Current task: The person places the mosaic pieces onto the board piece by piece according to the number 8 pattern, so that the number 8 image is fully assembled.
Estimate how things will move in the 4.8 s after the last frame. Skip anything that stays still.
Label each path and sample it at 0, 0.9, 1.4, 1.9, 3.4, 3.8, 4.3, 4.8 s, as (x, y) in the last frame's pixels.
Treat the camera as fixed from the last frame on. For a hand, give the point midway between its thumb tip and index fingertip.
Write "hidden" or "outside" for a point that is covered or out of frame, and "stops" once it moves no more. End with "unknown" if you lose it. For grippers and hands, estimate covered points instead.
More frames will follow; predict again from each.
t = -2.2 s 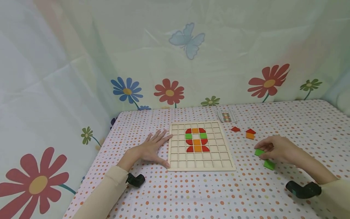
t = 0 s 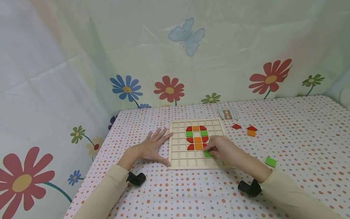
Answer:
green square tile: (271, 162) (271, 162) (270, 162) (270, 162) (198, 151) (192, 152) (191, 155) (191, 155)
right hand: (214, 154) (216, 156) (253, 163) (276, 162) (203, 151) (197, 151) stops

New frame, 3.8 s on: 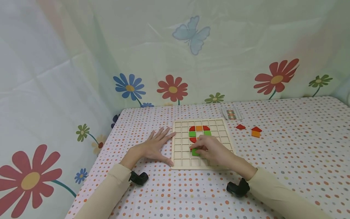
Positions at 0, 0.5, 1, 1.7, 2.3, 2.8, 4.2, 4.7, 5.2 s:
orange square tile: (256, 134) (256, 134) (256, 134) (256, 134) (256, 134) (257, 133) (205, 161) stops
right hand: (200, 152) (198, 154) (199, 154) (215, 151) (264, 135) (265, 135) (209, 161) stops

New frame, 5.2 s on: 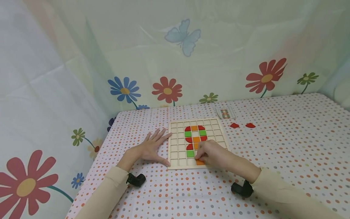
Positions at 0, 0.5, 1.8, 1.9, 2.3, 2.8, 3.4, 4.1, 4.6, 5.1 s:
red quarter-circle tile: (250, 125) (250, 125) (250, 124) (250, 124) (246, 126) (216, 148) (208, 160) stops
right hand: (204, 161) (211, 161) (260, 125) (259, 125) (253, 125) (221, 147) (214, 160) (213, 160) (217, 154) (240, 126)

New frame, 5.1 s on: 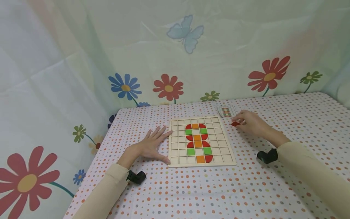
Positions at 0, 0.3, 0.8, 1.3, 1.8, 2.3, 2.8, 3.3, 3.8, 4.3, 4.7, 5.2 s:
red quarter-circle tile: (235, 123) (235, 124) (237, 124) (235, 126) (198, 144) (192, 159) stops
right hand: (242, 125) (243, 125) (246, 126) (241, 127) (203, 147) (196, 159) (198, 157) (198, 156) (195, 159) (197, 159) (198, 161) (199, 158)

